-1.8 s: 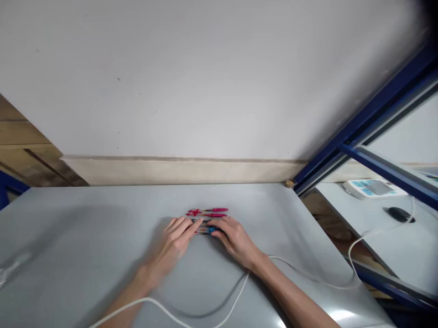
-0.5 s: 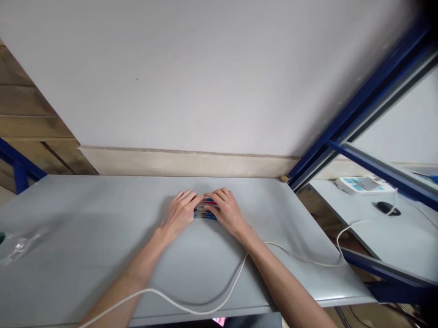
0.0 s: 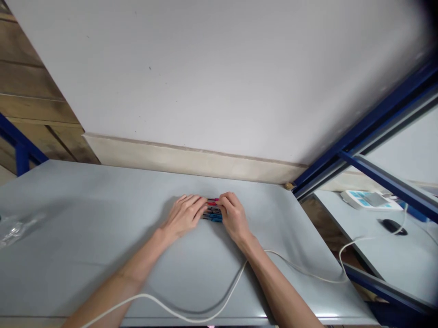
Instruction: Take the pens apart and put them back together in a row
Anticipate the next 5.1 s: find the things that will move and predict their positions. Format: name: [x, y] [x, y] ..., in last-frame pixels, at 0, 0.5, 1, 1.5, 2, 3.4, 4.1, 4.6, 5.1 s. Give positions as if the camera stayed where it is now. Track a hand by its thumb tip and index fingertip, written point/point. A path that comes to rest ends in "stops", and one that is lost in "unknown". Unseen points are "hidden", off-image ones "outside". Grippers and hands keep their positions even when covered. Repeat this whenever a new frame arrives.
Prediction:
blue pen grip section: hidden hidden hidden hidden [219, 225] [211, 260] [203, 256] [201, 250] [201, 250]
left hand: [202, 207]/[206, 205] [198, 201]/[199, 204] [207, 209]/[207, 211] [203, 225]/[201, 225] [201, 222]/[202, 222] [200, 210]/[208, 209] [197, 208]/[205, 206] [197, 207]/[204, 206] [209, 209]/[212, 207]
right hand: [221, 201]/[214, 207] [227, 197]/[221, 200] [215, 207]/[209, 212] [208, 227]/[212, 237] [209, 234]/[205, 234] [203, 247]/[208, 238] [201, 235]/[197, 242] [215, 229]/[207, 222] [214, 211]/[213, 211]

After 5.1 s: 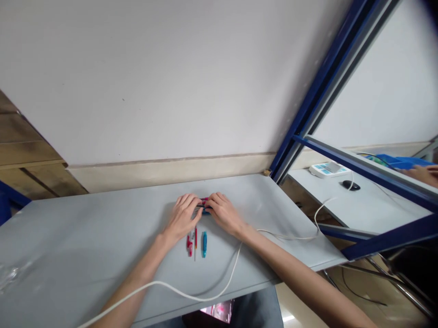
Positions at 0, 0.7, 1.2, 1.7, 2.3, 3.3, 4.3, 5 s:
blue pen with clear barrel: [203, 211] [198, 205] [199, 207] [198, 206] [185, 204] [185, 205] [189, 210] [186, 208]
blue pen grip section: hidden hidden hidden hidden [207, 217] [204, 227] [204, 234] [204, 235]
dark ink refill: hidden hidden hidden hidden [196, 198] [197, 198] [200, 202] [199, 222]
left hand: [201, 206]/[203, 204] [185, 210]/[193, 211] [186, 216]/[195, 213] [194, 208]/[199, 207] [184, 206]/[187, 207] [186, 206]/[189, 207] [193, 208]/[193, 213] [192, 206]/[192, 201]
right hand: [206, 208]/[205, 208] [201, 207]/[199, 207] [199, 211]/[196, 206] [207, 206]/[197, 205] [198, 215]/[196, 221] [193, 230]/[191, 234] [204, 225]/[207, 228] [200, 204]/[202, 217]

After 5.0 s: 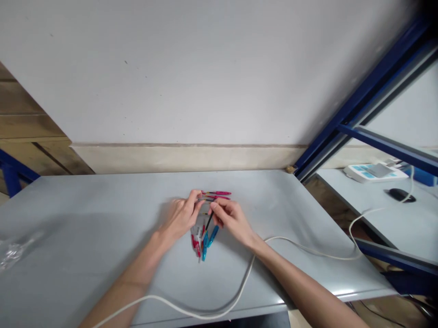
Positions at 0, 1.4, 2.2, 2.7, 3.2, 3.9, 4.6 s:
blue pen with clear barrel: [195, 203] [184, 250] stops
blue pen with clear barrel: hidden hidden [212, 204] [209, 205] [206, 197] [193, 199] [189, 198]
blue pen grip section: hidden hidden hidden hidden hidden [215, 222] [219, 213]
dark ink refill: [209, 221] hidden hidden hidden [204, 241] stops
dark ink refill: hidden hidden hidden hidden hidden [208, 188] [200, 183]
left hand: [202, 201]/[202, 195] [204, 208]/[213, 196] [200, 206]/[208, 209] [193, 210]/[203, 210] [188, 203]/[199, 205] [195, 197]/[199, 204] [192, 194]/[195, 202]
right hand: [213, 202]/[213, 216] [216, 202]/[214, 207] [213, 206]/[209, 201] [216, 205]/[212, 207] [225, 195]/[222, 200] [198, 225]/[202, 229] [210, 213]/[206, 215]

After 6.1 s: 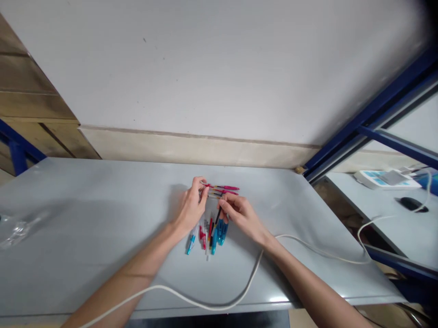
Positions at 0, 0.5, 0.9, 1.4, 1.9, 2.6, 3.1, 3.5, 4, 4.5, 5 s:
blue pen with clear barrel: [201, 194] [200, 195] [186, 223] [187, 235] stops
black pen with clear barrel: [227, 196] [227, 196] [227, 196] [239, 195] [229, 192] [225, 195] [223, 194] [216, 190] [194, 187] stops
black pen grip section: hidden hidden hidden hidden hidden hidden hidden hidden [241, 194] [224, 217] [220, 219]
dark ink refill: [218, 217] [213, 230] stops
left hand: [207, 189]/[207, 184] [206, 190]/[205, 190] [195, 200]/[192, 202] [217, 195]/[222, 192] [203, 202]/[212, 205] [210, 202]/[214, 206] [212, 197]/[208, 200] [206, 190]/[208, 195] [187, 192]/[200, 191] [191, 194]/[204, 193] [192, 194]/[204, 193]
right hand: [218, 201]/[223, 214] [215, 212]/[226, 220] [226, 200]/[224, 200] [232, 192]/[229, 195] [226, 196]/[224, 204] [224, 197]/[220, 200] [230, 197]/[220, 198] [232, 190]/[227, 193] [235, 186]/[239, 203] [208, 220]/[208, 223] [209, 217]/[205, 225]

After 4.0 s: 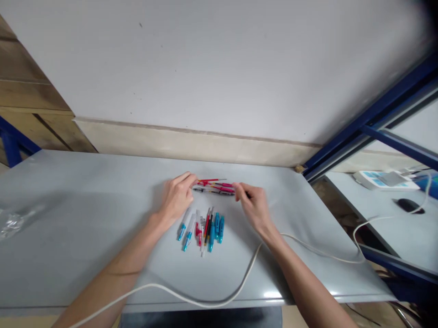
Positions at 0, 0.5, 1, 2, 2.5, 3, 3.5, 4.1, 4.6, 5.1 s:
black pen with clear barrel: [191, 184] [194, 185] [194, 186] [202, 187] [201, 188] [201, 188] [207, 188] [198, 191] [178, 218] [181, 231]
black pen grip section: [240, 192] [222, 215] [217, 216] [229, 225] [231, 228] stops
red ink refill: [211, 180] [214, 184] [214, 183] [221, 182] [221, 181] [220, 181] [246, 185] [221, 211] [214, 226] [215, 228]
left hand: [185, 188]/[198, 187] [188, 191]/[202, 190] [189, 191]/[202, 190] [202, 187]/[206, 193] [203, 187]/[207, 192] [203, 188]/[207, 194] [209, 189]/[213, 184] [206, 186]/[203, 188] [185, 197]/[181, 200] [192, 194]/[188, 200]
right hand: [233, 184]/[237, 201] [205, 217]/[205, 220] [206, 214]/[202, 222] [226, 213]/[227, 216] [211, 237]/[222, 230] [211, 228]/[222, 230] [257, 173]/[246, 181] [217, 195]/[225, 210] [214, 209]/[221, 217] [212, 215]/[215, 218]

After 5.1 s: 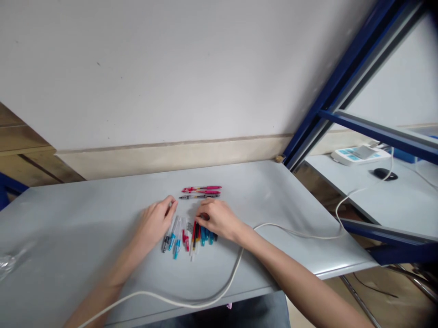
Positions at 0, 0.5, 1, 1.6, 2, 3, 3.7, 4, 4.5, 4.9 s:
black pen with clear barrel: [199, 197] [199, 194] [194, 197] [195, 196] [195, 198] [194, 196] [173, 195] [175, 197] [171, 195] [171, 194]
black pen grip section: hidden hidden hidden hidden hidden hidden [201, 217] [198, 217] [197, 218] [218, 201]
left hand: [176, 203]/[174, 210] [184, 194]/[187, 199] [186, 199]/[191, 204] [178, 204]/[188, 205] [181, 207]/[191, 207] [183, 201]/[193, 201] [175, 199]/[185, 197] [180, 197]/[186, 198] [178, 193]/[183, 197] [179, 192]/[183, 195]
right hand: [198, 219]/[201, 222] [212, 196]/[209, 196] [203, 194]/[205, 205] [202, 198]/[199, 197] [197, 202]/[194, 195] [202, 197]/[198, 200] [196, 215]/[186, 222] [193, 217]/[187, 225] [189, 218]/[185, 226] [211, 198]/[208, 202]

